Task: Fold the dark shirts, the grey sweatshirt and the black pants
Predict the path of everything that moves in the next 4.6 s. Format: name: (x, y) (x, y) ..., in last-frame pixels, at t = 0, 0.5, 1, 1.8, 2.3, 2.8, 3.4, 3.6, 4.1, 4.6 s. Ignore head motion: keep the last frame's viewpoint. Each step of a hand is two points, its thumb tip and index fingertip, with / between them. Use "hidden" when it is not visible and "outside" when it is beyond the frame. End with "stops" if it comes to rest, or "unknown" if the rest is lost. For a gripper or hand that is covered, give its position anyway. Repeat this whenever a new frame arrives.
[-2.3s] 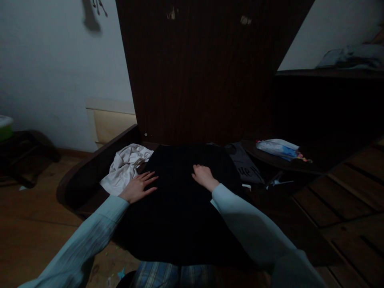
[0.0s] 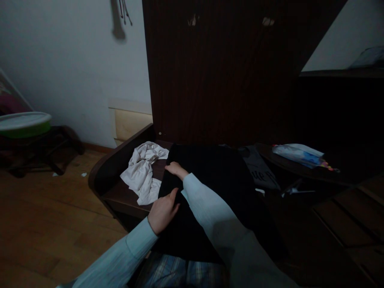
black shirt with pink print: (207, 190) (210, 187) (214, 185) (206, 199) (210, 201) (207, 204) (208, 207) (207, 209) (207, 209) (204, 208)
left hand: (177, 205)/(179, 191) (162, 218)/(165, 214) (174, 221)/(178, 216) (184, 234)/(194, 215) (195, 219)/(199, 204) (187, 180)/(188, 172) (174, 254)/(174, 242) (171, 246)/(175, 238) (187, 264)/(190, 252) (178, 185)/(178, 175)

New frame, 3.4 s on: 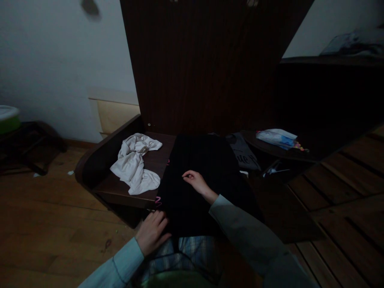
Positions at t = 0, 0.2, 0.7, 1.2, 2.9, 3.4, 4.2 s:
black shirt with pink print: (198, 190) (197, 193) (197, 192) (195, 192) (180, 185) (184, 184) (183, 183)
left hand: (168, 233)/(168, 224) (166, 227)/(169, 220) (180, 239)/(183, 230) (169, 174)/(168, 164) (148, 175)/(158, 168) (157, 168)/(157, 169) (171, 168)/(168, 171)
right hand: (184, 179)/(183, 177) (183, 177)/(182, 176) (181, 180)/(179, 173) (185, 175)/(188, 165) unknown

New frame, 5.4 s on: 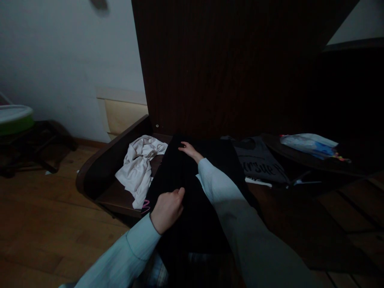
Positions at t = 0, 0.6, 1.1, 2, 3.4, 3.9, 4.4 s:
black shirt with pink print: (195, 196) (198, 206) (202, 201) (203, 198) (198, 196) (199, 197) (193, 199)
left hand: (178, 204)/(181, 200) (153, 197)/(144, 200) (155, 194)/(147, 195) (176, 185)/(174, 179) (197, 163)/(198, 161) (193, 162)/(191, 153) (190, 162)/(191, 154)
right hand: (179, 149)/(180, 142) (180, 188)/(185, 182) (178, 196)/(177, 182) (201, 181)/(200, 173) (194, 146)/(194, 152) (198, 157)/(198, 158) (208, 184)/(213, 188)

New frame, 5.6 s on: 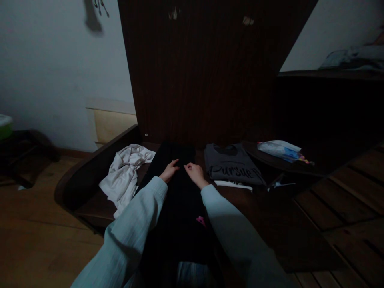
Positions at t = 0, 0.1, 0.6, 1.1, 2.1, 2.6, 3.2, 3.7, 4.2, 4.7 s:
black shirt with pink print: (179, 204) (179, 203) (178, 203) (177, 202) (170, 197) (170, 198) (173, 197) stops
left hand: (179, 170)/(180, 160) (179, 171)/(183, 160) (179, 170)/(183, 163) (179, 169)/(177, 157) (179, 225)/(192, 203) (182, 225)/(191, 205) (175, 215)/(181, 202) (175, 209)/(177, 201) (173, 211)/(178, 202) (172, 212)/(179, 200)
right hand: (185, 166)/(185, 169) (182, 160)/(184, 167) (181, 153)/(182, 154) (179, 158)/(176, 156) (179, 165)/(175, 161) (176, 169)/(177, 160) (178, 166)/(181, 159) (190, 159)/(192, 156) (198, 156)/(197, 157) (198, 155)/(197, 154)

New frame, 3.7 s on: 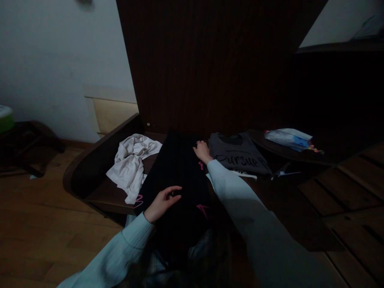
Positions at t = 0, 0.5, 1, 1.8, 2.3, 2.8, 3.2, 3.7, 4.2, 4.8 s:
black shirt with pink print: (178, 184) (179, 184) (178, 184) (181, 187) (182, 190) (182, 190) (182, 191) (181, 197) stops
left hand: (180, 196)/(182, 189) (178, 198)/(183, 189) (178, 199)/(184, 188) (182, 191)/(178, 177) (184, 167)/(181, 160) (184, 167)/(189, 163) (185, 168)/(190, 164) (185, 167)/(189, 164) (190, 169)/(192, 164) (190, 168)/(193, 166)
right hand: (194, 148)/(196, 145) (203, 145)/(201, 146) (202, 144)/(201, 143) (200, 149)/(201, 149) (203, 146)/(202, 144) (203, 146)/(201, 143) (197, 157)/(200, 155) (204, 204)/(211, 210) (206, 210)/(217, 219) (189, 221)/(192, 222)

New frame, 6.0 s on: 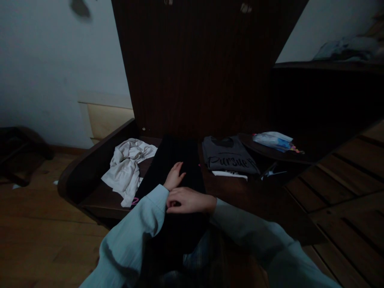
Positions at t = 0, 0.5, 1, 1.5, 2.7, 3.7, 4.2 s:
black shirt with pink print: (177, 186) (178, 195) (176, 195) (176, 192) (177, 192) stops
left hand: (184, 173)/(184, 163) (185, 172)/(184, 167) (182, 171)/(183, 165) (172, 175)/(167, 173) (170, 169)/(169, 177) (175, 172)/(173, 178) (178, 174)/(174, 180)
right hand: (169, 210)/(170, 207) (194, 149)/(190, 146) (189, 147)/(187, 146) (172, 151)/(169, 148) (173, 149)/(174, 146) stops

